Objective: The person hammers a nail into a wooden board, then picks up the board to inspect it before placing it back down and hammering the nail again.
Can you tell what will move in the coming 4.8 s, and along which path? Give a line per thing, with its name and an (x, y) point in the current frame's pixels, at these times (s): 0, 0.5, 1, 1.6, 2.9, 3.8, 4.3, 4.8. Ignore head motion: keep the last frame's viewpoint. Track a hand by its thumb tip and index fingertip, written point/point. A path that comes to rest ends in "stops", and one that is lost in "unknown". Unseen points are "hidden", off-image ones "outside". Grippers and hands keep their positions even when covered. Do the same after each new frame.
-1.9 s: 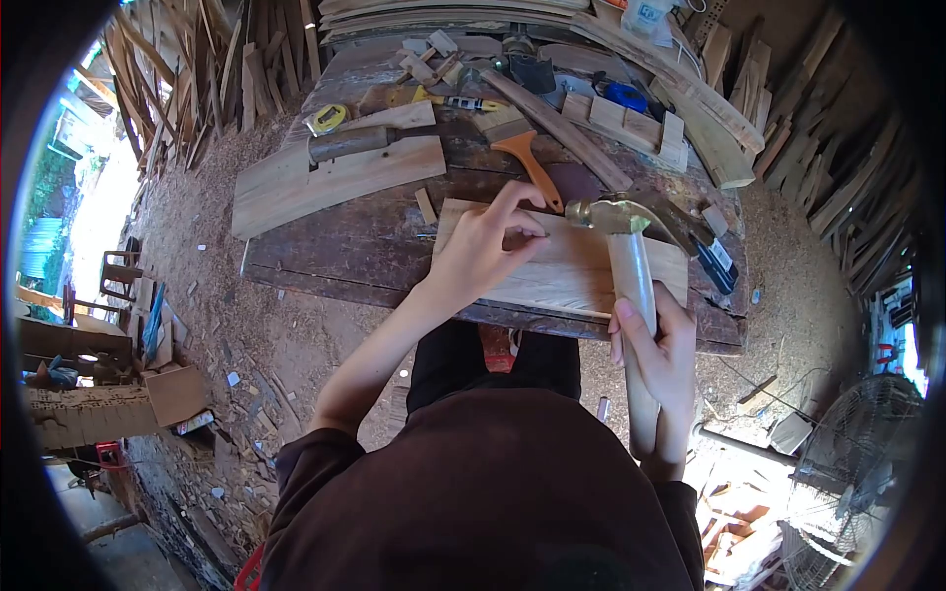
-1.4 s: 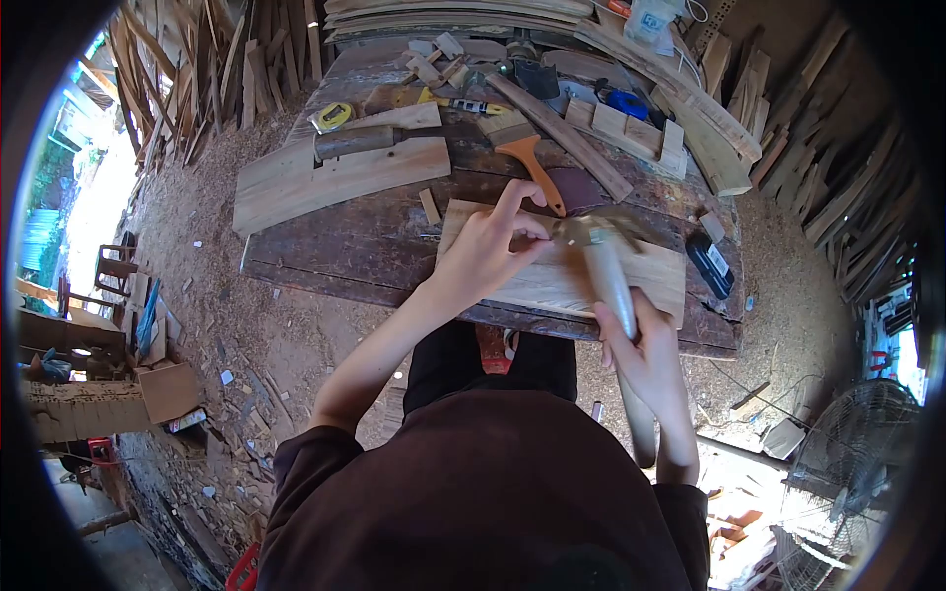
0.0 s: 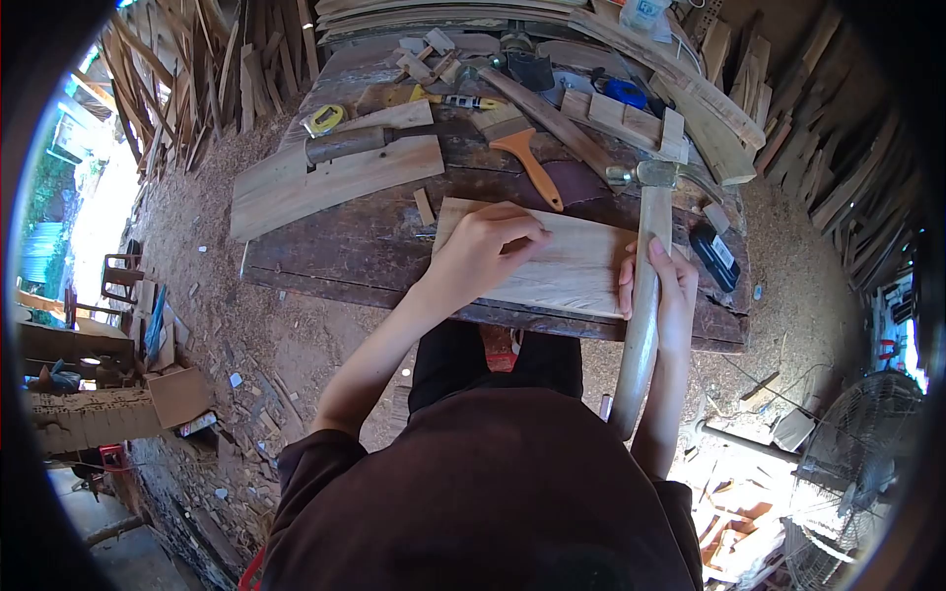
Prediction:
claw hammer with wooden handle: (652, 254) (649, 254) (649, 254) (649, 255) (620, 300) (644, 252) (644, 253) hidden
left hand: (538, 248)/(539, 241) (539, 241)/(537, 234) (537, 236)/(535, 229) (540, 239)/(538, 233) (545, 245)/(536, 206) (539, 251)/(549, 240) (538, 241)/(541, 233) (541, 237)/(543, 228)
right hand: (660, 240)/(630, 249) (656, 241)/(628, 250) (652, 244)/(629, 256) (654, 242)/(627, 252) (607, 313)/(610, 320) (648, 236)/(623, 251) (647, 237)/(622, 249) unknown

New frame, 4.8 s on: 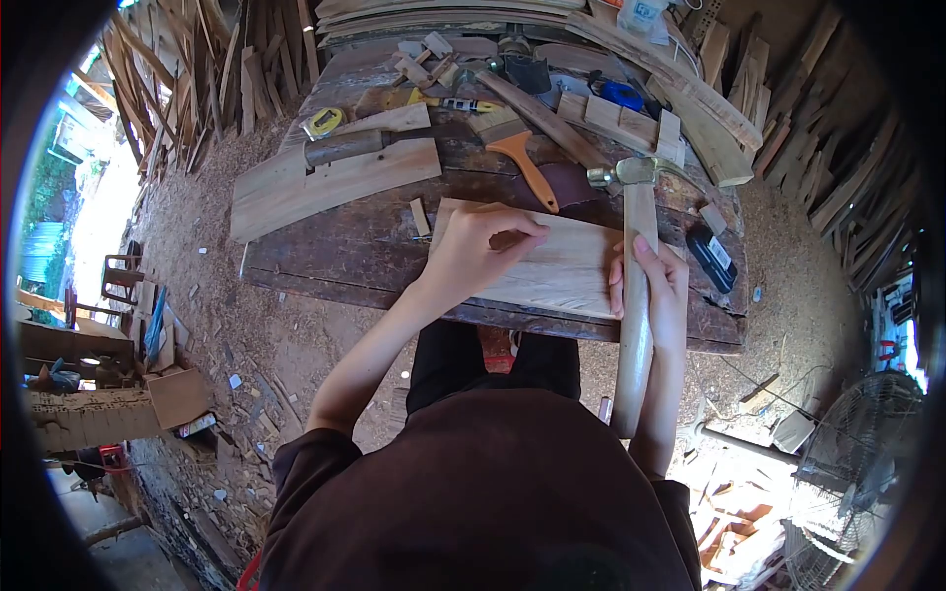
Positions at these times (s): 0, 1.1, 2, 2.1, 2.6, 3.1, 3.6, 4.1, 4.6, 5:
claw hammer with wooden handle: hidden (639, 254) (626, 292) (608, 298) (621, 298) (640, 246) stops
left hand: (535, 238)/(538, 229) (535, 240)/(537, 234) (541, 248)/(533, 201) (541, 249)/(532, 202) (540, 249)/(534, 206) (538, 253)/(541, 245) (533, 241)/(535, 233) (533, 240)/(535, 232) (534, 241)/(538, 233) (538, 251)/(542, 241)

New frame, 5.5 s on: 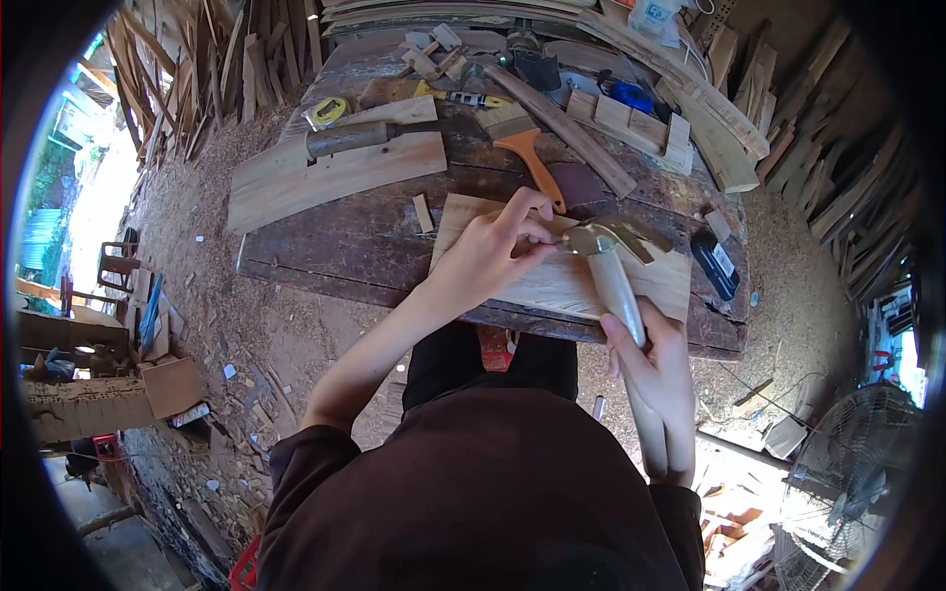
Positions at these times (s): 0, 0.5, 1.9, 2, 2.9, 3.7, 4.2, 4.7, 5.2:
claw hammer with wooden handle: (621, 303) (630, 305) (643, 251) (643, 252) (642, 251) (645, 305) (621, 310) (627, 302) (638, 252)
left hand: (547, 249)/(543, 213) (550, 253)/(542, 211) (540, 239)/(545, 231) (542, 242)/(547, 233) (544, 245)/(549, 236) (551, 253)/(552, 227) (551, 255)/(553, 214) (548, 251)/(550, 216) (547, 260)/(555, 250)
right hand: (609, 321)/(611, 328) (617, 319)/(617, 325) (653, 228)/(623, 242) (652, 228)/(622, 243) (650, 228)/(620, 244) (627, 321)/(627, 322) (612, 320)/(616, 323) (615, 317)/(617, 327) (644, 226)/(620, 243)

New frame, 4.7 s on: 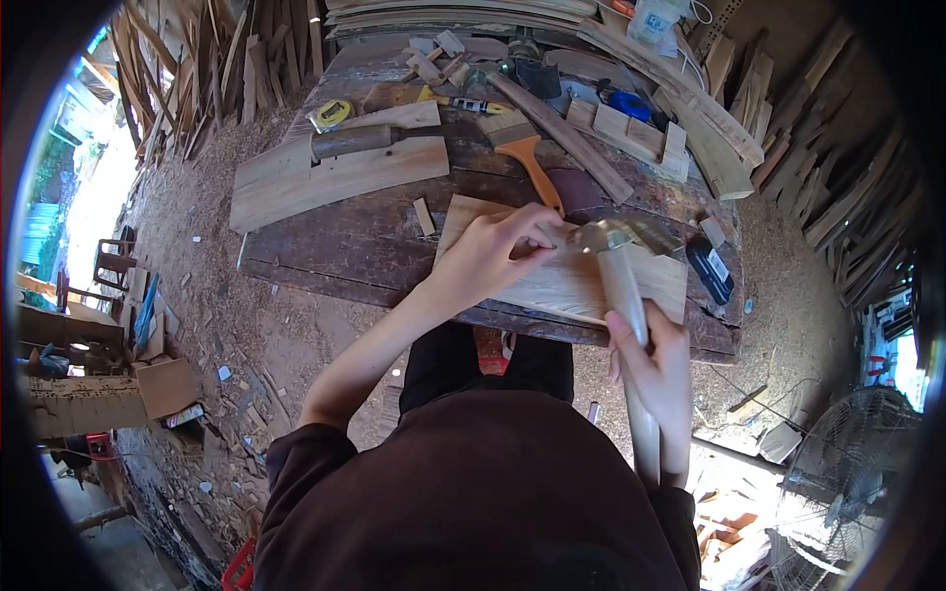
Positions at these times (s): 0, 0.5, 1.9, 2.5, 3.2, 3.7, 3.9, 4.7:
claw hammer with wooden handle: (625, 303) (635, 256) (638, 255) (640, 272) (611, 310) (629, 311) (614, 310) (640, 258)
left hand: (548, 254)/(551, 220) (547, 263)/(555, 253) (544, 250)/(548, 242) (551, 256)/(549, 242) (550, 259)/(549, 206) (550, 260)/(547, 209) (550, 259)/(549, 210) (551, 261)/(550, 252)
right hand: (614, 317)/(615, 328) (641, 230)/(618, 247) (644, 234)/(619, 249) (640, 264)/(619, 278) (606, 323)/(605, 333) (613, 325)/(613, 332) (606, 322)/(609, 329) (653, 231)/(620, 245)

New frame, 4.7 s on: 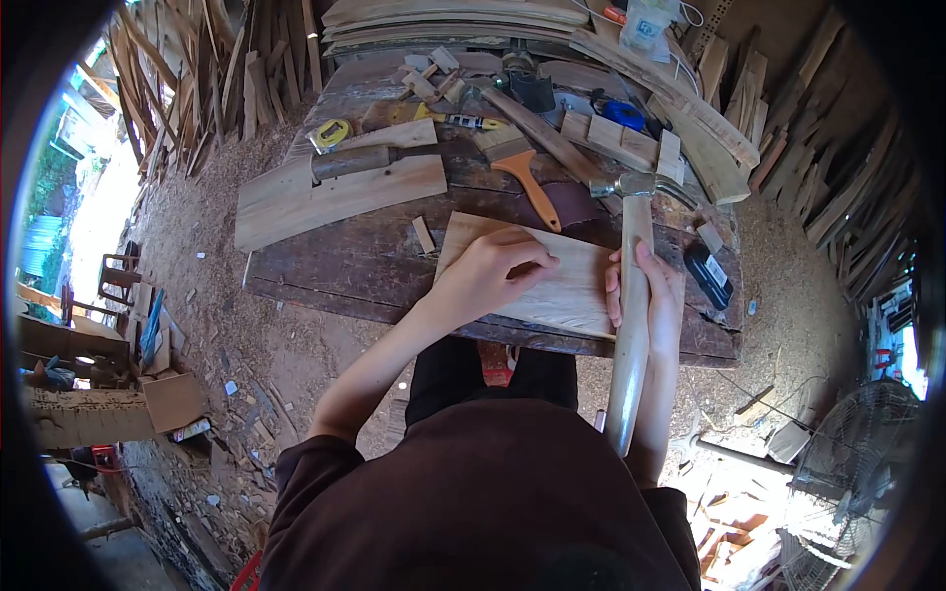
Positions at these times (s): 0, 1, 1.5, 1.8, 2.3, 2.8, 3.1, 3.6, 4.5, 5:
claw hammer with wooden handle: (636, 269) (635, 268) (634, 268) (634, 269) (634, 271) (634, 272) hidden hidden (626, 318) (605, 327)

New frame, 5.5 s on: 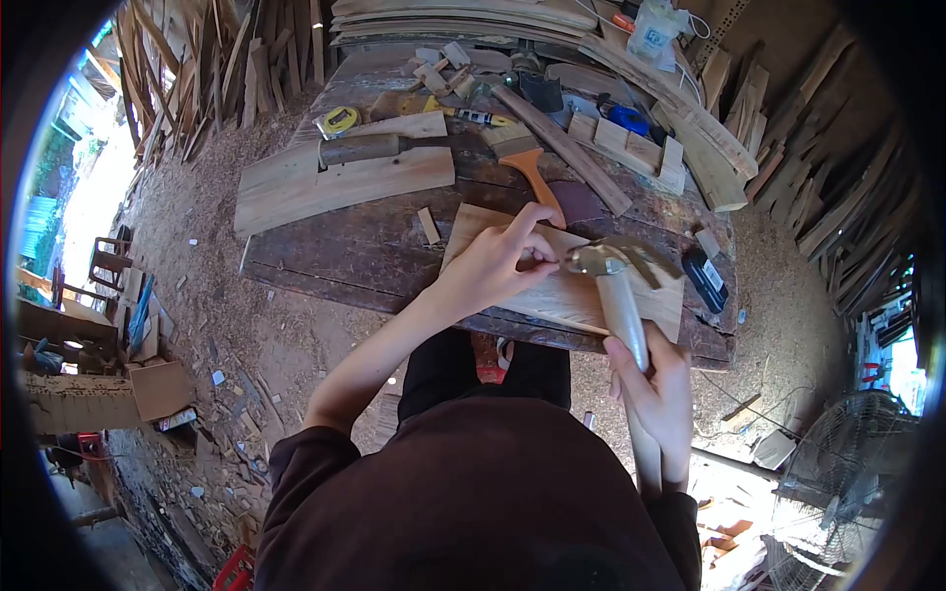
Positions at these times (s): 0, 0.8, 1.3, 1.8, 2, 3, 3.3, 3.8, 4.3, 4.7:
claw hammer with wooden handle: (624, 325) (636, 265) (640, 265) (638, 266) (638, 267) (640, 318) (641, 323) (657, 288) (633, 264) (636, 264)
left hand: (555, 273)/(555, 224) (554, 274)/(551, 267) (551, 260)/(550, 251) (548, 267)/(550, 258) (548, 267)/(551, 257) (552, 272)/(556, 229) (553, 274)/(555, 229) (552, 275)/(551, 265) (552, 265)/(551, 256) unknown
right hand: (614, 342)/(616, 350) (638, 249)/(615, 261) (652, 240)/(622, 254) (649, 243)/(619, 255) (649, 243)/(618, 256) (616, 337)/(616, 338) (622, 343)/(625, 342) (651, 291)/(632, 297) (641, 241)/(612, 253) (645, 242)/(616, 254)

